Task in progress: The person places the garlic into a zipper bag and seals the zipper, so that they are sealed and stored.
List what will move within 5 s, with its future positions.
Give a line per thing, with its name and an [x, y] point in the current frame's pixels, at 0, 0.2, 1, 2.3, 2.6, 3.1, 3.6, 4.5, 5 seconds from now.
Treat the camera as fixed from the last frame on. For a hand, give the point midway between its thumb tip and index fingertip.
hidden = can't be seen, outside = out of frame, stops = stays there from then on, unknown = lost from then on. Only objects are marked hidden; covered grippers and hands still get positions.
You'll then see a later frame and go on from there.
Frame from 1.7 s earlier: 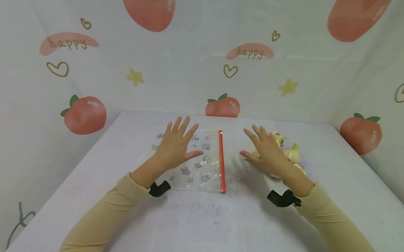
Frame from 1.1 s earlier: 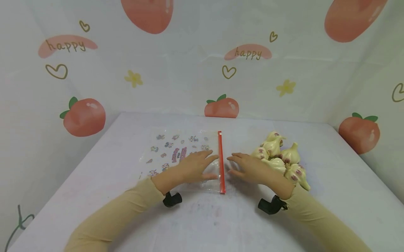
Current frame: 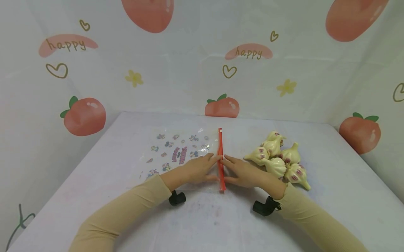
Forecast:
left hand: [219, 169] [219, 169] [215, 169] [208, 155] stops
right hand: [220, 171] [218, 172] [219, 173] [221, 170] [224, 167] [238, 157] [253, 151] [255, 155] [256, 154]

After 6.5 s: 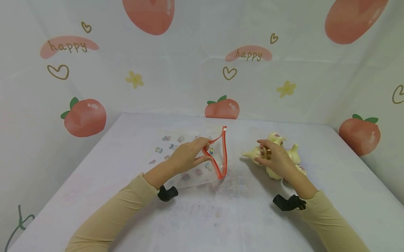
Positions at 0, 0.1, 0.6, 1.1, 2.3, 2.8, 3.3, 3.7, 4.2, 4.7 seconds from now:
white garlic bulb with purple marks: [256, 155] [256, 153] [255, 149] [253, 146] [238, 150] [232, 152] [228, 153] [224, 155] [220, 157] [211, 163]
right hand: [256, 151] [256, 150] [256, 147] [255, 145] [238, 149] [231, 152] [226, 153] [222, 154] [219, 155] [218, 154]

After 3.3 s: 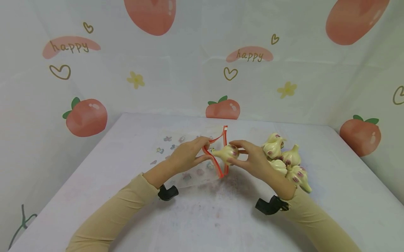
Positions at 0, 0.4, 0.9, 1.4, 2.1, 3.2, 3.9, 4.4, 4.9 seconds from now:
white garlic bulb with purple marks: [229, 153] [225, 155] [221, 157] [212, 163] [208, 160] [198, 159] [198, 162] stops
left hand: [209, 154] [209, 153] [210, 151] [209, 150] [207, 144] stops
right hand: [227, 153] [223, 154] [220, 155] [219, 154] [232, 148] [266, 149] [271, 161] [270, 165] [269, 166]

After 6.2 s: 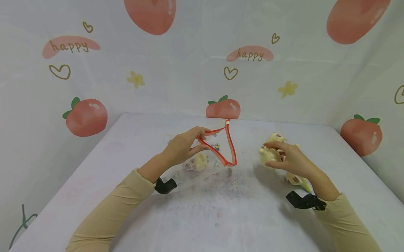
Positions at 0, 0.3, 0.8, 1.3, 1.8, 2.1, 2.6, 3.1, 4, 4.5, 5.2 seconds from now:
white garlic bulb with purple marks: [270, 157] [269, 155] [266, 152] [264, 150] [261, 149] [259, 149] [255, 148] [250, 149] [240, 150] [236, 151] [233, 150]
right hand: [264, 156] [263, 154] [261, 152] [258, 150] [256, 149] [255, 149] [251, 149] [246, 150] [235, 151] [231, 151] [229, 151]

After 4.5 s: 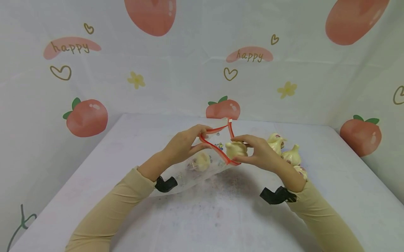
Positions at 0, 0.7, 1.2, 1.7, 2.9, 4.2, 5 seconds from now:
white garlic bulb with purple marks: [201, 162] [201, 162] [200, 163] [196, 163] [187, 161] [185, 164] [185, 166]
white garlic bulb with purple marks: [237, 150] [234, 150] [230, 152] [213, 161] [203, 157] [200, 162] [200, 163]
left hand: [206, 142] [206, 142] [206, 143] [206, 140] [198, 135] [203, 138] [204, 138]
right hand: [231, 151] [229, 151] [227, 151] [229, 149] [262, 145] [286, 159] [296, 167]

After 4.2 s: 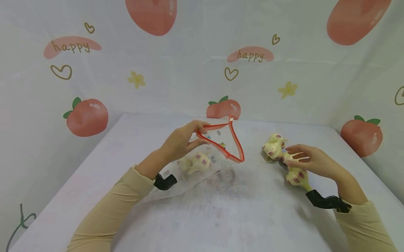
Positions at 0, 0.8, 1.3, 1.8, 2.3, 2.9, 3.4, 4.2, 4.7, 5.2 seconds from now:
white garlic bulb with purple marks: [297, 176] [297, 176] [297, 176] [297, 175] [296, 176] [293, 170] [285, 162] [267, 148] [257, 142] [251, 141]
right hand: [287, 159] [297, 168] [297, 172] [296, 173] [294, 174] [293, 170] [285, 163] [266, 150] [259, 144] [252, 143]

